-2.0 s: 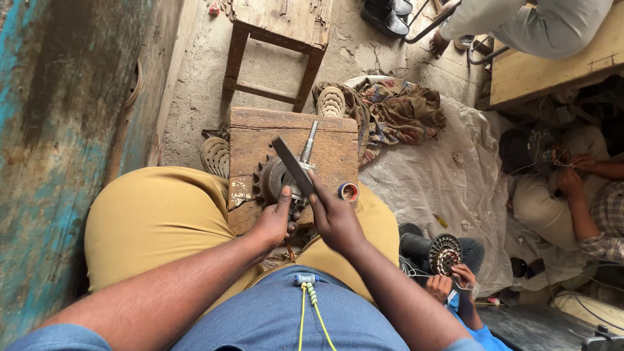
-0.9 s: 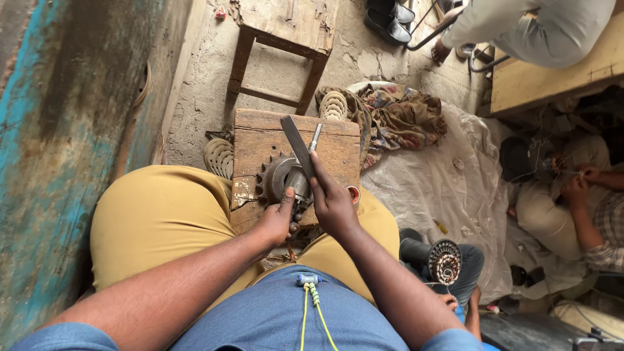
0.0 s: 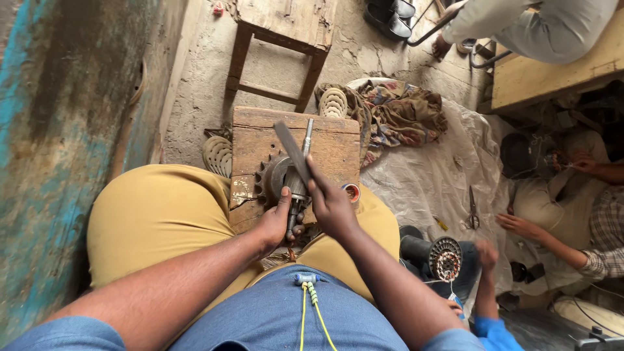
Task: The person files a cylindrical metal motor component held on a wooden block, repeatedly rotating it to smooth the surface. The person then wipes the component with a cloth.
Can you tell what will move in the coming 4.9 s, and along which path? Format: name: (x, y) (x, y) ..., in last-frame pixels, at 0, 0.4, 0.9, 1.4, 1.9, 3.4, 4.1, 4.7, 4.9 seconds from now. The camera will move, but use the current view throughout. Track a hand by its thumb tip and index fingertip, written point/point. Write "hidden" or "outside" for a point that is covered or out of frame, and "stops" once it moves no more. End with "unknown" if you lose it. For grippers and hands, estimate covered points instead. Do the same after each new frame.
flat metal file: (294, 154) (294, 183) (289, 151) (292, 150) (294, 141) (286, 142) (288, 167) (289, 170) (287, 157)
left hand: (285, 188)/(300, 219) (281, 188)/(297, 218) (281, 186)/(300, 217) (287, 196)/(295, 228) (275, 189)/(286, 223) (293, 193)/(299, 212) (291, 191)/(295, 218) (278, 191)/(279, 219) (276, 190)/(278, 219)
right hand: (312, 184)/(312, 157) (313, 215)/(309, 187) (307, 180)/(307, 152) (309, 183)/(309, 155) (310, 179)/(315, 153) (306, 179)/(307, 151) (306, 196)/(303, 168) (303, 207)/(309, 178) (295, 188)/(301, 160)

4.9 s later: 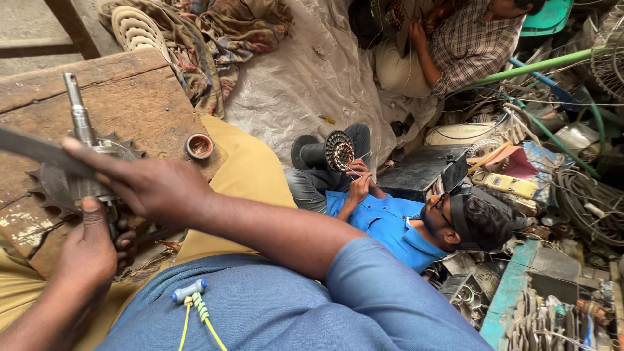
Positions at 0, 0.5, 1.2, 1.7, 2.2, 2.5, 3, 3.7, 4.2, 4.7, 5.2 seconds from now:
flat metal file: (44, 151) (42, 158) (30, 134) (17, 128) (3, 123) (65, 164) (67, 161) (29, 138) (35, 139) (76, 164) (36, 121)
left hand: (86, 198)/(123, 227) (81, 197)/(119, 230) (92, 200)/(128, 227) (88, 203)/(128, 220) (82, 201)/(120, 226) (90, 199)/(127, 226) (96, 198)/(131, 224) (83, 196)/(120, 225) (80, 197)/(120, 225) (77, 203)/(122, 208) (80, 200)/(116, 211)
right hand: (103, 185)/(74, 145) (104, 188)/(76, 149) (105, 177)/(78, 137) (94, 174)/(65, 130) (80, 167)/(48, 121) (124, 198)/(98, 159) (129, 194)/(103, 153) (103, 174)/(73, 130) (115, 175)/(84, 135) (139, 194)/(116, 161) (112, 165)/(92, 129)

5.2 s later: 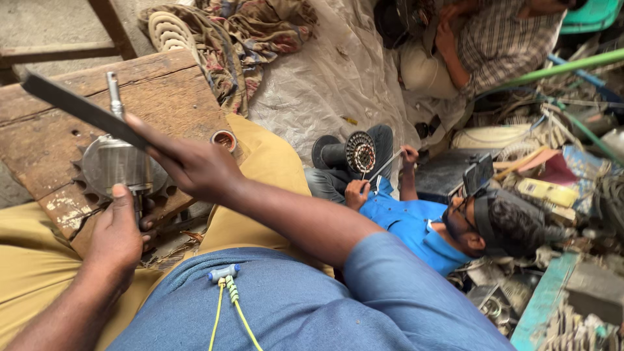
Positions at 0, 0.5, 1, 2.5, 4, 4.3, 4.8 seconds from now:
flat metal file: (86, 110) (84, 98) (81, 93) (105, 118) (178, 157) (147, 141) (125, 134)
cylindrical metal rotor with shaft: (125, 166) (126, 167) (126, 170) (130, 164) (153, 160) stops
left hand: (116, 188)/(146, 201) (121, 187)/(153, 202) (123, 190)/(154, 203) (119, 184)/(161, 210) (167, 182)/(165, 199) stops
right hand: (148, 155)/(133, 119) (140, 146)/(121, 102) (137, 142)/(128, 102) (156, 153)/(141, 119) (211, 188)/(200, 156) (187, 176)/(173, 142) (173, 171)/(157, 137)

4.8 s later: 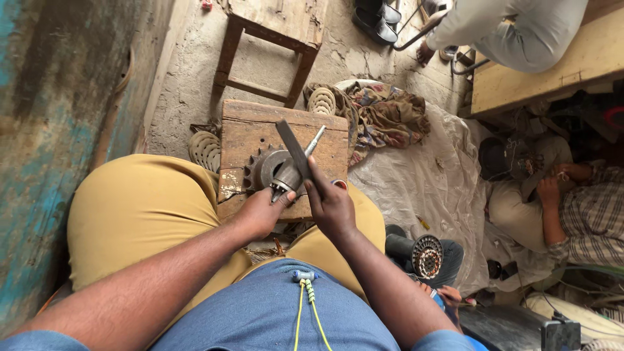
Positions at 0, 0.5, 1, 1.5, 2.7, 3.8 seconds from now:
flat metal file: (295, 151) (290, 169) (293, 151) (296, 159) (292, 164) (295, 149)

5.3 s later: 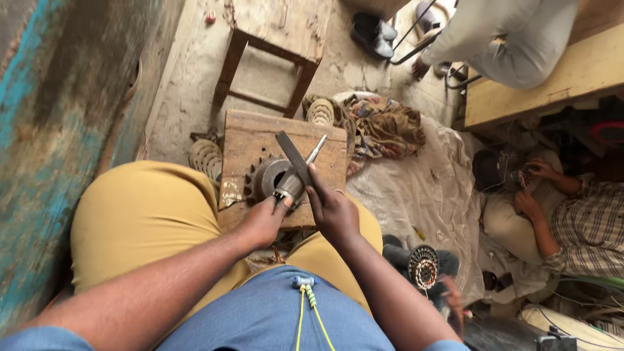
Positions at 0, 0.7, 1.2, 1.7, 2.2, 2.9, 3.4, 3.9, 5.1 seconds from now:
flat metal file: (295, 160) (297, 173) (297, 188) (298, 186) (301, 193) (303, 163) (292, 170) (303, 160) (298, 173)
left hand: (290, 199)/(280, 209) (292, 204)/(276, 208) (293, 203)/(276, 206) (293, 203)/(281, 204) (289, 199)/(282, 213) (295, 206)/(283, 209) (295, 207)/(281, 208) (299, 211)/(283, 220) (295, 202)/(290, 216)
right hand: (309, 193)/(312, 169) (309, 205)/(313, 179) (309, 212)/(312, 186) (311, 220)/(315, 193) (312, 222)/(315, 194) (313, 192)/(317, 168) (306, 200)/(309, 176) (313, 194)/(318, 171) (306, 205)/(312, 181)

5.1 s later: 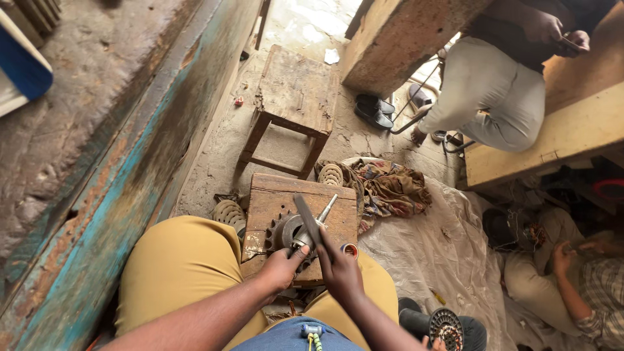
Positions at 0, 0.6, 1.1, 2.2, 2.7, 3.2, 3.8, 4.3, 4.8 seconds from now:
flat metal file: (308, 218) (311, 231) (307, 233) (304, 227) (302, 221) (318, 219) (293, 223) (288, 222) (299, 219)
cylindrical metal rotor with shaft: (308, 234) (311, 233) (308, 231) (309, 231) (309, 234) (298, 233) (301, 230) (294, 230) (295, 232)
left hand: (307, 246)/(303, 260) (302, 240)/(304, 264) (306, 243)/(303, 263) (307, 243)/(300, 253) (310, 249)/(291, 255) (300, 249)/(282, 254) (286, 247)/(279, 253) (276, 236)/(278, 259) (291, 248)/(278, 250)
right hand: (317, 247)/(321, 226) (321, 254)/(325, 232) (318, 258)/(321, 234) (315, 246)/(318, 223) (314, 246)/(317, 222) (325, 251)/(329, 228) (303, 258)/(306, 233) (301, 255)/(305, 229) (309, 242)/(312, 218)

